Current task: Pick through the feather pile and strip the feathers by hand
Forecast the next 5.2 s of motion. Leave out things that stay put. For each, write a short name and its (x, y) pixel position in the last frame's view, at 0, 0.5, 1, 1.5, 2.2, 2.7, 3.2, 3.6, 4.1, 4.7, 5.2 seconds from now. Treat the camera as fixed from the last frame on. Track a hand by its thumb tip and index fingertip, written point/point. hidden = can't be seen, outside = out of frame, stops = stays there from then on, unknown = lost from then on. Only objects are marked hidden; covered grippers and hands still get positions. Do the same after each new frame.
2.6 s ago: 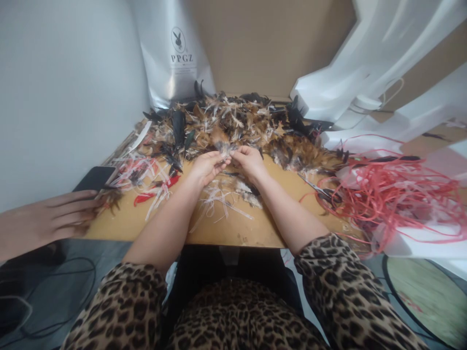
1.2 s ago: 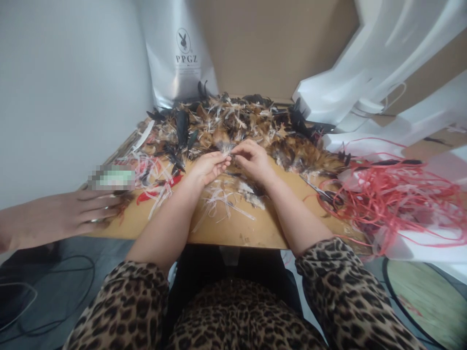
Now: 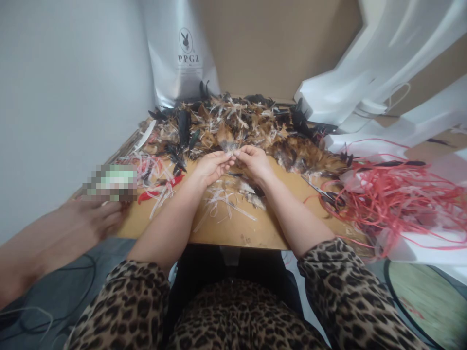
bunch of brown feathers: (227, 141) (228, 141) (228, 139) (230, 141) (217, 134) (222, 136) (225, 136) (233, 142) (233, 141) (213, 132) (207, 133)
left hand: (231, 155)/(232, 155) (233, 156)/(231, 156) (234, 157)/(234, 157) (236, 159)/(235, 160) (230, 149)/(229, 150) (234, 150)/(230, 155) (235, 154)/(232, 158) (239, 162)/(237, 166) (239, 159)/(237, 161) (223, 146)/(222, 149) (219, 144)/(219, 148)

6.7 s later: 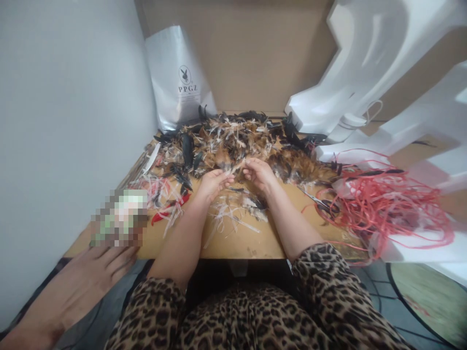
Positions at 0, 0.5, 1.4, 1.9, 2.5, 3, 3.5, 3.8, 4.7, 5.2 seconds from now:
bunch of brown feathers: (221, 160) (221, 158) (226, 160) (226, 161) (226, 162) (212, 156) (210, 153) (223, 157) (221, 158) (210, 156)
left hand: (230, 173)/(228, 174) (230, 170)/(227, 172) (233, 174)/(231, 175) (234, 175)/(233, 176) (234, 177)/(232, 178) (222, 168)/(223, 167) (223, 166)/(222, 168) (230, 170)/(228, 174) (227, 172)/(226, 175) (222, 167)/(222, 169)
right hand: (244, 161)/(246, 163) (234, 168)/(236, 171) (232, 168)/(238, 173) (231, 169)/(237, 173) (230, 171)/(234, 173) (231, 175)/(231, 168) (233, 171)/(233, 173) (232, 178)/(232, 180) (240, 166)/(240, 168) (253, 152)/(240, 158)

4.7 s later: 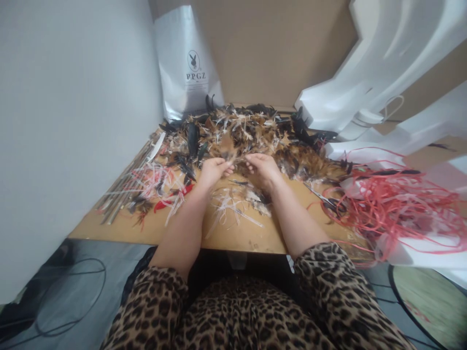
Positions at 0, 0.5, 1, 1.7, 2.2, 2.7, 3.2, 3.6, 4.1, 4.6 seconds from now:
bunch of brown feathers: (227, 149) (216, 146) (230, 152) (220, 150) (222, 151) (226, 151) (227, 148) (226, 150) (232, 151) (232, 151)
right hand: (246, 157)/(246, 160) (261, 144)/(247, 149) (253, 147)/(236, 144) (241, 182)/(243, 182) (246, 170)/(244, 171) (241, 166)/(240, 167) (239, 158)/(239, 162) (241, 156)/(242, 161) (238, 158)/(240, 162) (238, 160)/(239, 162)

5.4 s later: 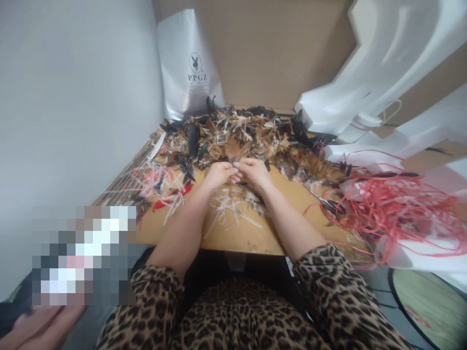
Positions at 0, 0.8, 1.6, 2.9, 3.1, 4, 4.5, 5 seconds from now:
bunch of brown feathers: (234, 152) (236, 154) (235, 154) (233, 153) (233, 153) (233, 154) (217, 148) (213, 147)
left hand: (240, 170)/(239, 173) (238, 169)/(239, 171) (236, 170)/(238, 174) (235, 168)/(236, 171) (235, 168)/(236, 172) (234, 169)/(236, 172) (225, 157)/(225, 162) (222, 156)/(222, 160)
right hand: (234, 163)/(239, 170) (234, 163)/(240, 170) (233, 165)/(238, 171) (234, 164)/(237, 168) (234, 164)/(237, 168) (233, 165)/(237, 169) (248, 154)/(249, 156) (243, 159)/(241, 158)

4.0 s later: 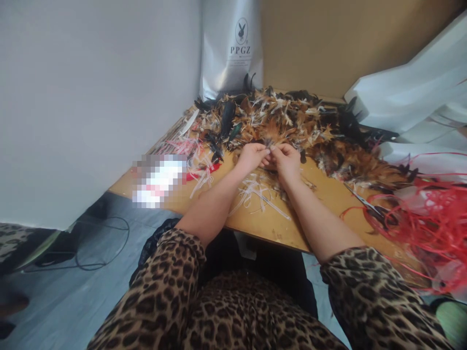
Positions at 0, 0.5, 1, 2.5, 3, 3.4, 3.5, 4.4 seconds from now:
bunch of brown feathers: (272, 134) (255, 125) (251, 124) (273, 134) (263, 128) (264, 130) (267, 130) (277, 136)
left hand: (270, 151)/(271, 155) (263, 137)/(262, 143) (259, 135)/(258, 140) (274, 149)/(275, 150) (265, 142)/(267, 141) (268, 143)/(269, 143) (270, 145)/(271, 144) (279, 152)/(277, 155)
right hand: (272, 145)/(273, 151) (291, 136)/(290, 138) (282, 141)/(279, 140) (289, 139)/(287, 143) (292, 144)/(289, 143) (289, 154)/(291, 162) (289, 147)/(287, 154) (285, 144)/(288, 151)

